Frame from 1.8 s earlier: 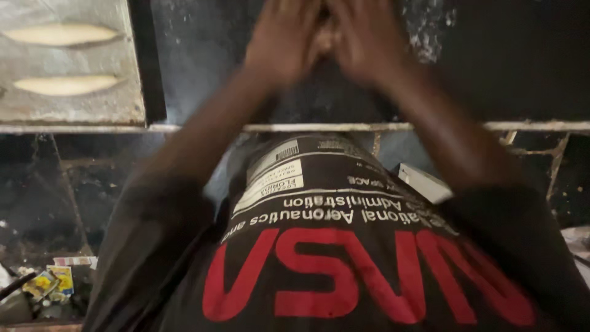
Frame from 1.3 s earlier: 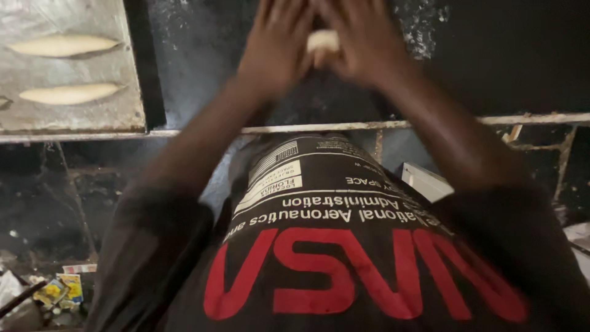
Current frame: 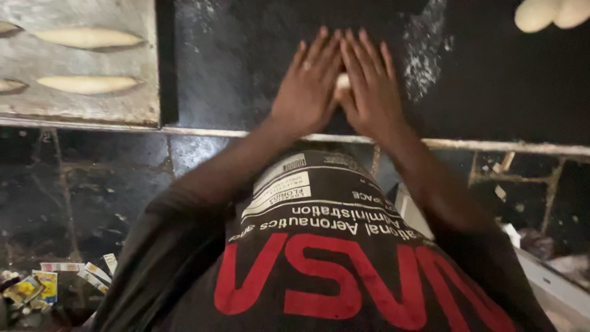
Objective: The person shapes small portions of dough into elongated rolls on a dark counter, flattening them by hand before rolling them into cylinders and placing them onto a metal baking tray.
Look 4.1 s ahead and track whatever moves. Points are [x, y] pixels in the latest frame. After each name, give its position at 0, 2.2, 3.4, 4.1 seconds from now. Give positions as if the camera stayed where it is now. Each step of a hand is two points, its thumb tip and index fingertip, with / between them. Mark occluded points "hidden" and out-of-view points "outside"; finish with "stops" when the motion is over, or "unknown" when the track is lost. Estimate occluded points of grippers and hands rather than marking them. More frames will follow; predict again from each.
tapered dough roll: [342, 81] [362, 39] [336, 75] [342, 78]
right hand: [337, 88]/[346, 45] [362, 39]/[377, 14] [343, 98]/[357, 67] [331, 85]/[346, 39]

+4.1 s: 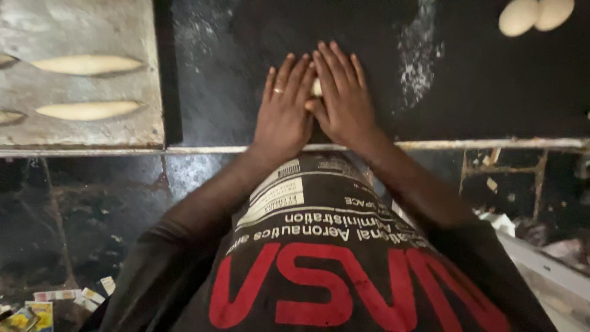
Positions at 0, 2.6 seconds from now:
tapered dough roll: [317, 88] [331, 29]
left hand: [317, 94]/[310, 59] [319, 38]/[310, 8]
right hand: [306, 94]/[318, 49] [331, 44]/outside

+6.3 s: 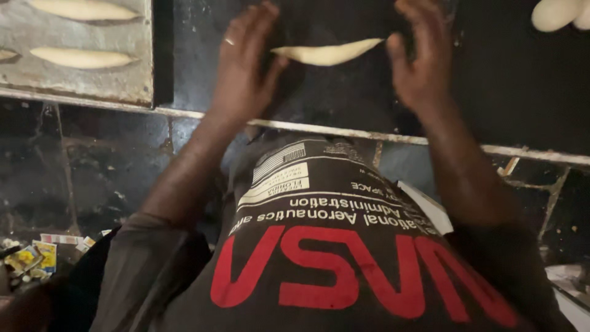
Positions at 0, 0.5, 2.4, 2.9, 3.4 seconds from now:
tapered dough roll: [327, 54] [330, 76] outside outside outside
left hand: [283, 63]/[271, 11] [308, 112]/[313, 68] unknown
right hand: [383, 39]/[395, 7] [349, 102]/[352, 73] outside outside [301, 10]/outside

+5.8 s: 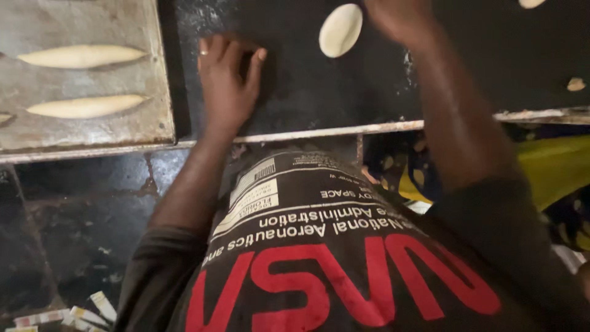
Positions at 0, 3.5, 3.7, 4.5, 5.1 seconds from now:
pale dough portion: [340, 30] hidden [357, 41] [333, 88] [324, 96]
left hand: [260, 53]/[250, 55] [267, 45]/[250, 55] [266, 44]/[248, 53] [321, 88]/[316, 67] [311, 103]/[310, 83]

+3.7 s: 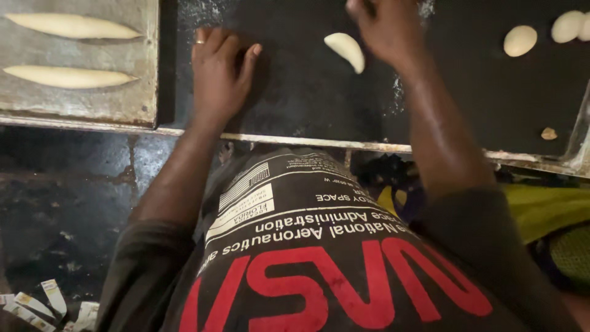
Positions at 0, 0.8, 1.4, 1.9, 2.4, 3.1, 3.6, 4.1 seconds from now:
pale dough portion: [347, 50] [320, 95] [311, 101] [305, 62] [313, 65] [299, 60] [303, 56] [310, 65]
left hand: [255, 46]/[237, 53] [307, 93]/[303, 72] [296, 107]/[296, 88] [290, 80]/[288, 34] [313, 99]/[306, 48] [303, 115]/[298, 63] [305, 125]/[300, 71] [305, 92]/[301, 48]
right hand: [350, 18]/[357, 3] [333, 93]/[334, 75] [328, 119]/[327, 92] [341, 66]/[345, 37] [330, 93]/[325, 39] [293, 130]/[306, 63] [297, 136]/[304, 63] [310, 94]/[311, 41]

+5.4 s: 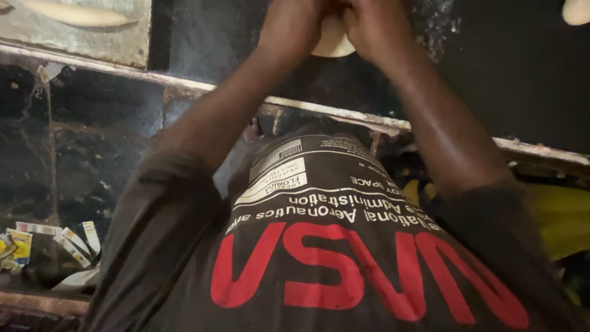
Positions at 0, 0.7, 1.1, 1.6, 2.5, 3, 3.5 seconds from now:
pale dough portion: [332, 35] [339, 41] [334, 32] [336, 31] [342, 25] [345, 36] hidden
left hand: [317, 25]/[327, 14] [323, 46]/[329, 26] [325, 63]/[331, 30] [324, 75]/[331, 32] [331, 75]/[336, 30] [333, 82]/[340, 45] [344, 43]/[346, 9]
right hand: [347, 14]/[335, 0] [349, 29]/[342, 19] [359, 48]/[343, 34] [343, 57]/[339, 35] [345, 58]/[345, 33] [357, 62]/[348, 48] [336, 33]/outside

